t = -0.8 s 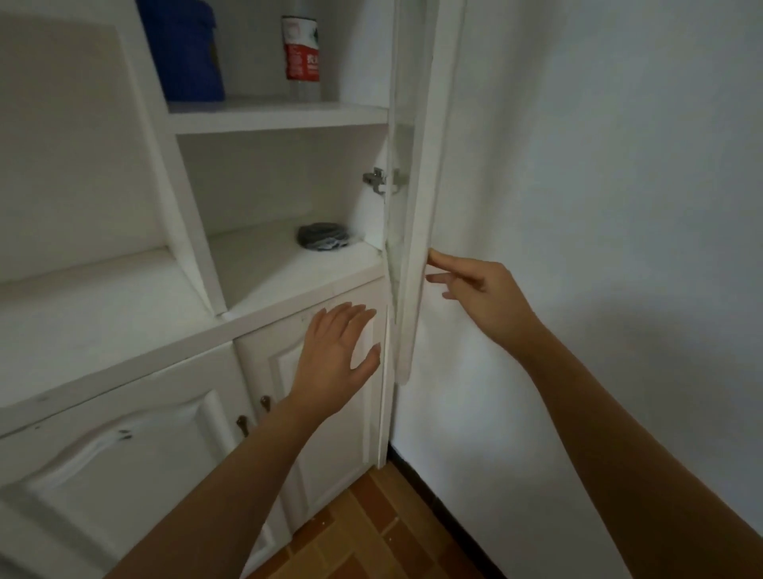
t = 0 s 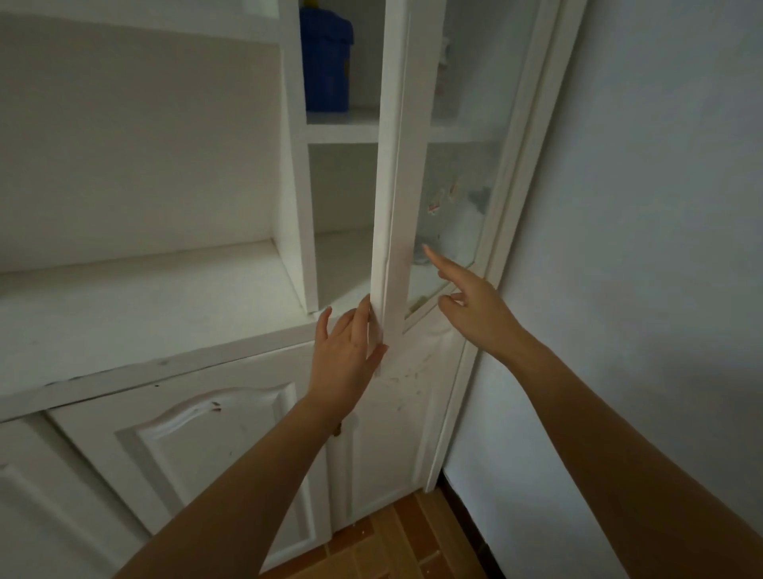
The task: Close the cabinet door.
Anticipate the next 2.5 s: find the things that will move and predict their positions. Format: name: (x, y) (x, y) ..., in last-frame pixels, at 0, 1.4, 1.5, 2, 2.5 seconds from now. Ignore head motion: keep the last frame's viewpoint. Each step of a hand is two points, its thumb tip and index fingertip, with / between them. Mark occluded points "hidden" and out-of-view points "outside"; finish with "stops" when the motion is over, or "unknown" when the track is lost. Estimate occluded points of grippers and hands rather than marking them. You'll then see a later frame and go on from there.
white cabinet door with glass panel: (459, 155) (424, 130) (425, 130) (420, 129) (420, 125)
left hand: (383, 343)/(364, 298) (329, 296)/(319, 241) (329, 297)/(318, 241) (326, 286)/(311, 233) (322, 285)/(312, 233)
right hand: (437, 294)/(426, 241) (368, 257)/(380, 201) (368, 258)/(380, 201) (365, 255)/(375, 197) (369, 255)/(373, 201)

